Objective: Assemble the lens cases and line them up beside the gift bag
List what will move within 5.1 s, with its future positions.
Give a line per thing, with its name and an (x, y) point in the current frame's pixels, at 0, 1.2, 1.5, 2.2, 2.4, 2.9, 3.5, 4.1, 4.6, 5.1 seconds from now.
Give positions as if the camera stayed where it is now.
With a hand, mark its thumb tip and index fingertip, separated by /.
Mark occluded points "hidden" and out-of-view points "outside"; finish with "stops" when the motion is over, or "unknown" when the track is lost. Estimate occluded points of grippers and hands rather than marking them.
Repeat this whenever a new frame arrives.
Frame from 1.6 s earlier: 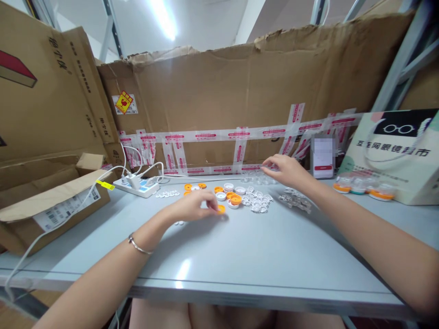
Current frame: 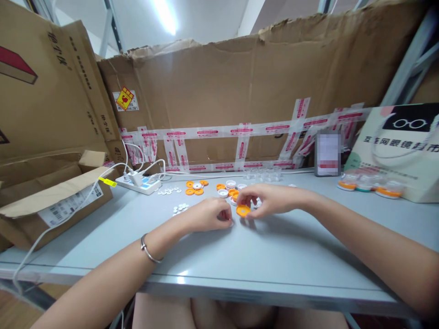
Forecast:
orange round lid: (243, 211) (227, 216) (227, 215) (225, 215) (225, 215) (226, 215) (225, 215) (224, 215) (223, 215) (220, 213)
tiny white center gear: hidden hidden hidden hidden hidden (172, 200) (223, 209) stops
left hand: (231, 225)/(231, 224) (165, 202)/(164, 203) (168, 204)/(165, 206) (166, 205)/(167, 207) (166, 205)/(166, 208) (170, 199)/(172, 201) (221, 212)/(222, 214) (221, 213)/(223, 216) (220, 211)/(221, 211) (220, 211)/(218, 211)
right hand: (247, 220)/(240, 213) (226, 222)/(227, 217) (226, 224)/(225, 214) (226, 221)/(224, 216) (226, 221)/(224, 216) (226, 221)/(225, 217) (223, 220)/(223, 217) (223, 218)/(220, 215) (223, 219)/(222, 210) (221, 217)/(221, 214)

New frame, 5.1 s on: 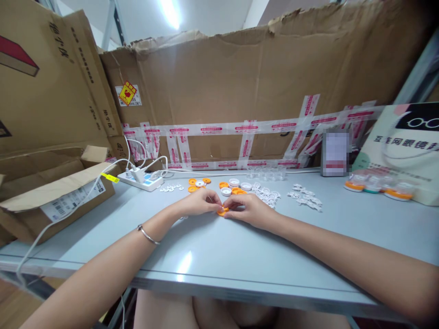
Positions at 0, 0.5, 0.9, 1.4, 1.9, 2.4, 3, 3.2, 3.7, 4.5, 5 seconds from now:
tiny white center gear: (223, 207) (223, 208) (222, 209) (222, 209) (222, 209) (223, 211) (224, 212) (224, 211) (225, 211) (224, 219) hidden
small white gear: hidden hidden hidden hidden hidden hidden hidden hidden hidden (187, 206) (221, 210)
left hand: (223, 210)/(221, 210) (221, 209)/(220, 210) (221, 209)/(220, 209) (220, 210)/(221, 211) (194, 195)/(196, 195) (188, 204)/(190, 204) (186, 202)/(189, 203) (185, 199)/(187, 201) (180, 205)/(182, 205) (184, 206)/(186, 207) (220, 210)/(221, 211)
right hand: (224, 216)/(224, 213) (224, 215)/(222, 214) (224, 215)/(225, 218) (224, 215)/(226, 220) (225, 214)/(225, 212) (223, 216)/(219, 208) (224, 220)/(222, 211) (224, 218)/(222, 209) (224, 218)/(223, 210) (222, 229)/(224, 217) (219, 220)/(224, 213)

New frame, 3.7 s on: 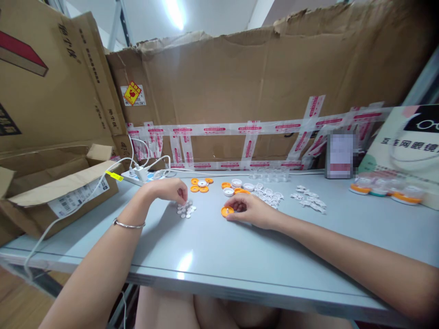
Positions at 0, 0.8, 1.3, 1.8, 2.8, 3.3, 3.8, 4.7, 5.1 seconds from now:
small white gear: hidden (189, 205) (223, 209) (223, 212) (221, 213) (220, 214) (220, 214) hidden hidden
small white gear: hidden hidden hidden hidden (191, 203) (196, 205) (226, 198) (226, 212) (225, 213)
left hand: (182, 204)/(185, 204) (186, 205)/(188, 206) (223, 210)/(223, 211) (223, 212)/(221, 212) (190, 206)/(193, 205) (191, 205)/(194, 209) (228, 200)/(225, 196) (224, 220)/(222, 212) (223, 221)/(222, 212)
right hand: (226, 218)/(225, 210) (224, 229)/(226, 216) (222, 219)/(226, 213) (222, 219)/(227, 213) (221, 219)/(223, 203) (227, 198)/(226, 196) (227, 201)/(225, 199) (225, 212)/(224, 212) (225, 214)/(223, 214)

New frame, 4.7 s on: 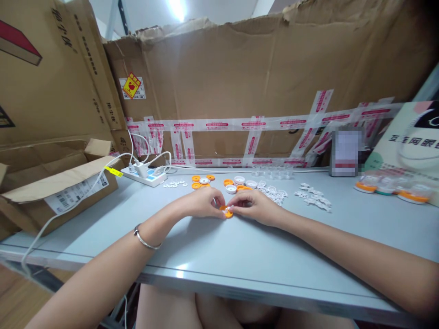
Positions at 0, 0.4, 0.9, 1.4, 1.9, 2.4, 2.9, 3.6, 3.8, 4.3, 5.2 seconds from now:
orange round lid: (227, 213) (227, 214) (227, 213) (226, 212) (227, 212) (232, 201) (230, 200) (245, 186) (253, 184) (253, 185) (246, 194)
small white gear: hidden hidden hidden hidden hidden (230, 200) (229, 198) (243, 186) (250, 184) (249, 185) hidden
small white gear: (229, 209) (228, 210) (229, 210) (230, 210) (229, 208) (234, 198) (233, 197) (247, 186) (254, 183) (255, 183) (248, 193)
white round cap housing: hidden hidden hidden hidden hidden hidden hidden hidden hidden (240, 175) (240, 188)
left hand: (227, 218)/(225, 209) (227, 218)/(225, 210) (227, 218)/(224, 210) (226, 215)/(225, 207) (228, 209)/(226, 209) (229, 199)/(229, 199) (228, 202)/(224, 194) (222, 181)/(221, 182) (230, 179)/(233, 176) (241, 179)/(245, 173) (240, 191)/(244, 185)
right hand: (229, 209)/(227, 210) (228, 212)/(226, 211) (238, 213)/(227, 216) (237, 215)/(231, 218) (231, 208)/(228, 208) (229, 205)/(228, 194) (229, 206)/(228, 194) (241, 189)/(240, 180) (250, 188)/(248, 179) (252, 191)/(244, 180) (244, 200)/(235, 187)

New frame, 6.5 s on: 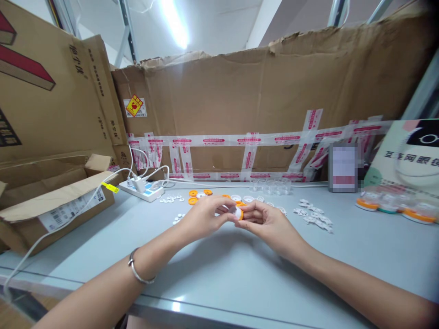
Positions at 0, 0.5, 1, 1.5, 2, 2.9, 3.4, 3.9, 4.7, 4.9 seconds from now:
orange round lid: (239, 213) (234, 220) (227, 233) (227, 232) (230, 236) stops
white round cap housing: (237, 213) (232, 217) (226, 229) (227, 228) (231, 232) stops
white lens holder stem: hidden hidden hidden (280, 210) (240, 212) (227, 204) (227, 207) (230, 209) (235, 214) (235, 216)
white lens basket: hidden hidden hidden hidden hidden (298, 202) (294, 209) (243, 219) stops
left hand: (236, 219)/(240, 211) (239, 224)/(242, 216) (229, 238)/(232, 231) (232, 237)/(233, 230) (245, 224)/(246, 209) (227, 207)/(230, 205) (226, 211)/(233, 204) (229, 214)/(237, 210) (234, 219)/(240, 221) (232, 219)/(237, 224)
right hand: (235, 223)/(241, 216) (235, 227)/(242, 216) (262, 199)/(267, 200) (279, 208)/(281, 208) (240, 207)/(245, 209) (298, 201)/(300, 202) (292, 212)/(296, 210) (242, 218)/(242, 215) (242, 216)/(238, 214) (240, 218)/(238, 217)

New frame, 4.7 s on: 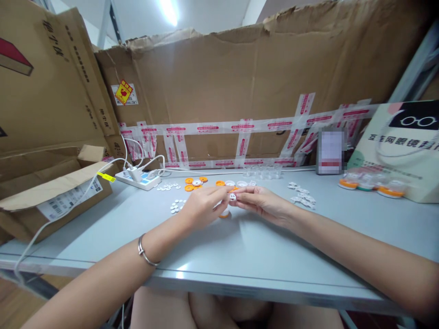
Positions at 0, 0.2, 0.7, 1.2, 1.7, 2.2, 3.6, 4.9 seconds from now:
left hand: (226, 200)/(232, 201) (225, 200)/(229, 205) (229, 204)/(233, 197) (233, 206)/(236, 199) (229, 201)/(233, 195) (226, 201)/(228, 195) (224, 195)/(229, 197) (227, 197)/(229, 198)

